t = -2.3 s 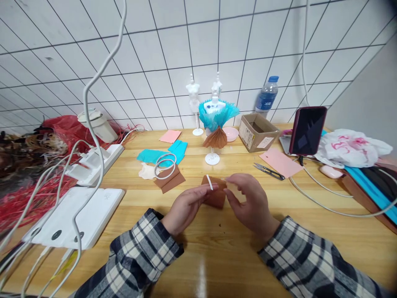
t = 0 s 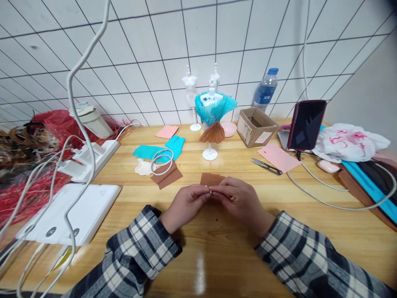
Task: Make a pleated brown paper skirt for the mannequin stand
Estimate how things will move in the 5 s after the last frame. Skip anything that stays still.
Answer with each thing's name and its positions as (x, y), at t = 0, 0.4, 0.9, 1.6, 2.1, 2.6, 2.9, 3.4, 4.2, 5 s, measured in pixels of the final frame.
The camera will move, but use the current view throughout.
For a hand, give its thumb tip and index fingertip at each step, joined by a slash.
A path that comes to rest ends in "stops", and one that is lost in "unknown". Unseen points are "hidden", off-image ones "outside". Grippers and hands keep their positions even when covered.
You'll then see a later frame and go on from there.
white tape strip: (209, 190) (206, 188) (210, 183) (209, 184) (210, 188) (211, 187) (215, 188) (232, 166) hidden hidden
left hand: (212, 195)/(217, 197) (212, 195)/(217, 196) (211, 194)/(217, 195) (212, 194)/(220, 192) (213, 196)/(218, 198) (214, 198)/(218, 198) (211, 196)/(213, 202) (200, 189)/(202, 198) (206, 197)/(207, 206) (201, 190)/(204, 198)
right hand: (215, 194)/(209, 189) (215, 195)/(208, 189) (215, 197)/(206, 191) (217, 192)/(212, 190) (217, 195)/(214, 195) (215, 195)/(214, 195) (221, 181)/(219, 185) (238, 163)/(239, 165) (270, 122)/(267, 119) (213, 194)/(209, 189)

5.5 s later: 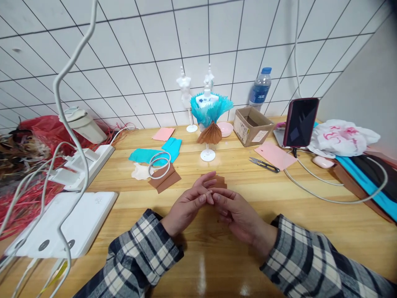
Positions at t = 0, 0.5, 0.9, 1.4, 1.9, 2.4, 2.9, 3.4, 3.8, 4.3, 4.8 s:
left hand: (207, 197)/(211, 204) (209, 199)/(210, 208) (208, 193)/(208, 206) (210, 196)/(210, 208) (212, 195)/(213, 206) (209, 194)/(215, 189) (210, 194)/(216, 194) (211, 196)/(216, 195) (209, 198)/(214, 192) (209, 198)/(214, 193) (215, 197)/(219, 190)
right hand: (213, 196)/(210, 194) (211, 198)/(216, 201) (224, 189)/(223, 191) (217, 205)/(207, 187) (219, 196)/(215, 199) (242, 169)/(239, 169) (242, 168)/(239, 168) (244, 167)/(240, 168) (245, 166)/(243, 167) (243, 168)/(241, 169) (247, 166)/(240, 161)

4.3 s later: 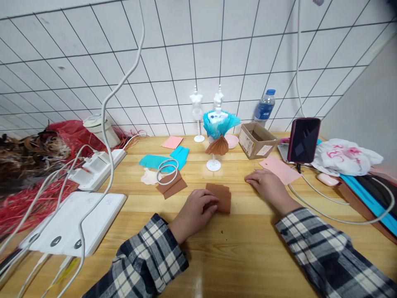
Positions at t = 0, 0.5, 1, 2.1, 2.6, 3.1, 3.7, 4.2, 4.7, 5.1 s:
black thread snips: (270, 178) (270, 178) (270, 178) (270, 178) (270, 178) (270, 178) (270, 178) (258, 173) (253, 178) (252, 178)
left hand: (215, 207)/(219, 202) (221, 205)/(224, 200) (237, 212)/(232, 207) (255, 269)/(273, 276) (245, 248)/(261, 243) (240, 215)/(244, 213) (231, 210)/(245, 197) stops
right hand: (248, 179)/(246, 181) (252, 178)/(245, 173) (261, 168)/(253, 160) (248, 180)/(247, 180) (252, 183)/(245, 185) (252, 179)/(248, 181) (261, 173)/(258, 174) (263, 175)/(261, 175) (256, 180)/(250, 171) (255, 175)/(252, 173)

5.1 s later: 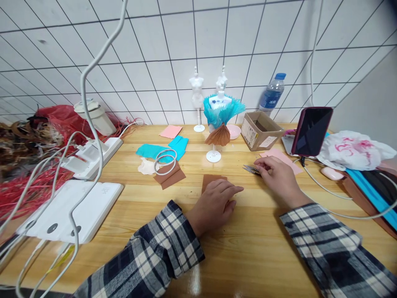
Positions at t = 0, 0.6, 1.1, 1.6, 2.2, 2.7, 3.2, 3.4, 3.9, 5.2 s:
brown crepe paper piece: (212, 180) (212, 180) (212, 180) (212, 180) (212, 180) (212, 180) (217, 194) (220, 194) (220, 186) (222, 188)
left hand: (232, 203)/(243, 191) (233, 202)/(240, 192) (220, 191)/(224, 181) (217, 196)/(219, 183) (216, 192)/(218, 186) (216, 197)/(216, 181) (209, 184)/(214, 172) (212, 186)/(215, 177) (217, 200)/(221, 198) (212, 191)/(219, 180)
right hand: (256, 168)/(253, 165) (247, 178)/(243, 179) (250, 176)/(245, 168) (252, 171)/(251, 170) (258, 166)/(254, 171) (258, 167)/(255, 162) (223, 199)/(222, 198) (224, 198)/(221, 186) (229, 206)/(226, 197) (230, 191)/(226, 186)

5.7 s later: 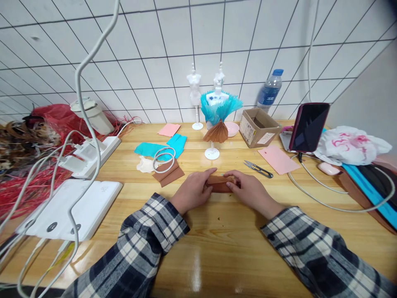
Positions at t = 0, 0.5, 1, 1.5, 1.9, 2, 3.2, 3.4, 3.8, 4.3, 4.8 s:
brown crepe paper piece: (220, 184) (224, 185) (222, 185) (221, 187) (222, 187) (223, 186) (217, 178) (215, 178) (216, 173) (213, 173) (212, 173)
left hand: (211, 188)/(217, 172) (218, 191)/(220, 192) (217, 190)/(219, 190) (215, 188)/(218, 185) (219, 191)/(221, 190) (216, 189)/(220, 190) (218, 179)/(220, 179) (218, 179)/(220, 179) (222, 183)/(221, 182) (217, 178)/(216, 177) (216, 177)/(215, 176)
right hand: (229, 183)/(225, 177) (230, 186)/(226, 179) (226, 193)/(224, 191) (229, 186)/(224, 181) (228, 186)/(225, 182) (228, 183)/(226, 179) (224, 181)/(221, 187) (222, 183)/(219, 183) (224, 180)/(223, 181) (243, 173)/(243, 170) (255, 168)/(258, 171)

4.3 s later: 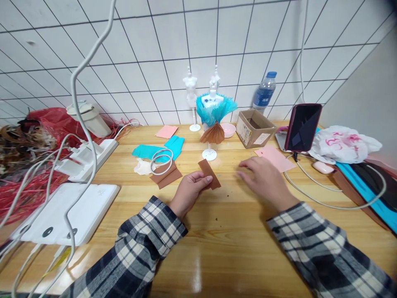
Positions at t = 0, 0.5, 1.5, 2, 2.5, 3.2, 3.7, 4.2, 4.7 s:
brown crepe paper piece: (210, 175) (209, 174) (210, 178) (198, 168) (207, 174) (213, 174) (211, 176) (200, 168) (199, 170)
black thread snips: (252, 168) (248, 167) (259, 165) (255, 164) (253, 163) (235, 179) (233, 179) (214, 183) (213, 186)
left hand: (214, 179)/(213, 178) (212, 178)/(212, 178) (212, 182)/(217, 180) (200, 172)/(202, 169) (209, 176)/(211, 175) (221, 185)/(221, 188) (219, 185)/(219, 184) (208, 174)/(206, 178) (208, 174)/(207, 177)
right hand: (240, 174)/(240, 171) (252, 168)/(254, 172) (223, 182)/(226, 186) (244, 164)/(240, 163) (247, 165)/(245, 162) (223, 185)/(225, 186) (222, 184)/(224, 183) (215, 187)/(211, 195) (211, 190)/(213, 198)

